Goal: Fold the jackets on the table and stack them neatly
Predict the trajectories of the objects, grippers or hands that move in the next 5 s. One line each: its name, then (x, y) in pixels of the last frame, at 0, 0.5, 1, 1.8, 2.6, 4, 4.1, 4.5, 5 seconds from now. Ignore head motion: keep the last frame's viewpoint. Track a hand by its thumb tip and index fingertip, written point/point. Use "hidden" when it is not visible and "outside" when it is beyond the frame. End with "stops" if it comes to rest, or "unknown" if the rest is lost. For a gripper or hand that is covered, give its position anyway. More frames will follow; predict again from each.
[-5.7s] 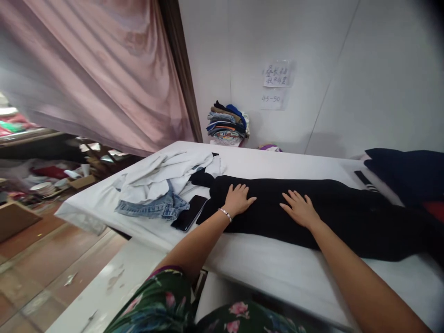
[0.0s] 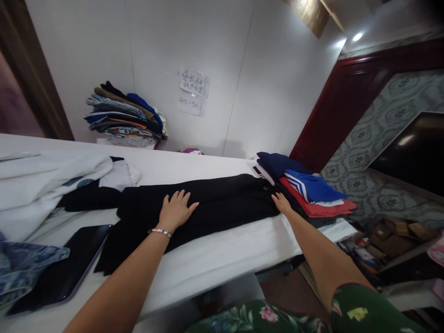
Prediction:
left hand: (196, 203)/(190, 194) (195, 204)/(190, 195) (193, 205)/(187, 195) (194, 205)/(188, 195) (194, 205)/(187, 195) (194, 206)/(188, 196) (193, 206)/(187, 195) (193, 206)/(187, 195) (179, 228)/(177, 215)
right hand: (272, 199)/(269, 196) (270, 197)/(269, 194) (258, 189)/(257, 181) (262, 185)/(261, 181) (245, 187)/(246, 182) (244, 187)/(246, 183) (244, 193)/(245, 188) (243, 205)/(239, 198) (245, 209)/(241, 203)

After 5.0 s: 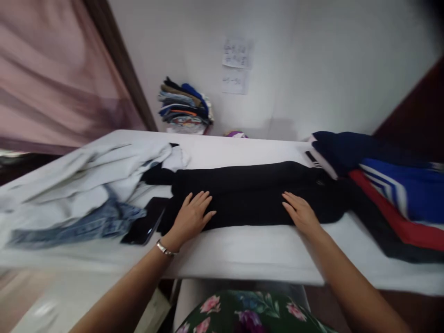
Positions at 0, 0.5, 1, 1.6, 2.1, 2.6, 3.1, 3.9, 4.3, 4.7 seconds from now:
black jacket: (250, 195) (250, 195) (255, 195) (255, 195) (253, 196) (257, 197) stops
left hand: (213, 211)/(213, 198) (179, 210)/(174, 198) (187, 188)/(176, 186) (190, 192)/(175, 183) (174, 221)/(167, 212) (169, 217)/(172, 211) (187, 176)/(188, 173) (195, 173)/(192, 179) (195, 175)/(189, 174) (184, 179)/(176, 172)
right hand: (285, 204)/(280, 195) (264, 204)/(258, 192) (232, 201)/(231, 189) (235, 201)/(233, 190) (246, 227)/(238, 210) (246, 225)/(237, 211) (241, 227)/(234, 210) stops

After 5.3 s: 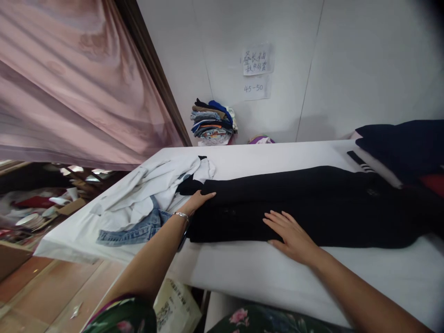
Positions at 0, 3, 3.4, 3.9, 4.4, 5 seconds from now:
black jacket: (290, 207) (340, 210) (328, 209) (323, 209) (322, 211) (319, 212)
left hand: (215, 192)/(207, 192) (349, 207)/(330, 189) (335, 197)/(320, 183) (302, 175)/(291, 171) (298, 177)/(288, 171) (293, 176)/(287, 173)

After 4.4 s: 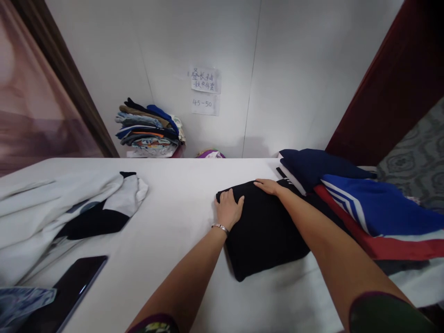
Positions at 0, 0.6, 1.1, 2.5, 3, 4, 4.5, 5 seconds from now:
black jacket: (262, 227) (261, 228) (262, 226) (258, 222) (237, 226) stops
left hand: (242, 196)/(233, 190) (237, 195)/(233, 192) (237, 195)/(234, 193) (228, 207)/(219, 196) (191, 226)/(190, 218) (185, 260)/(194, 234) (184, 260)/(190, 239) (179, 229)/(183, 224)
right hand: (253, 183)/(254, 181) (254, 182)/(259, 187) (252, 184)/(252, 183) (303, 228)/(309, 212) (281, 249)/(285, 227) (289, 249)/(271, 234) (291, 262)/(270, 237) (275, 200)/(282, 189)

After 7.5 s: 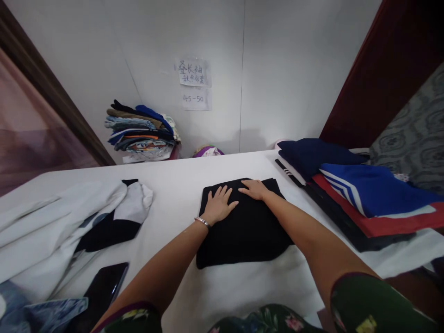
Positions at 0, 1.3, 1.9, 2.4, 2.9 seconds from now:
left hand: (237, 201)/(232, 189) (240, 203)/(234, 190) (243, 244)/(249, 222) (237, 238)/(237, 220) (210, 215)/(212, 211)
right hand: (238, 189)/(239, 183) (293, 227)/(293, 215) (296, 228)/(296, 216) (277, 239)/(275, 221) unknown

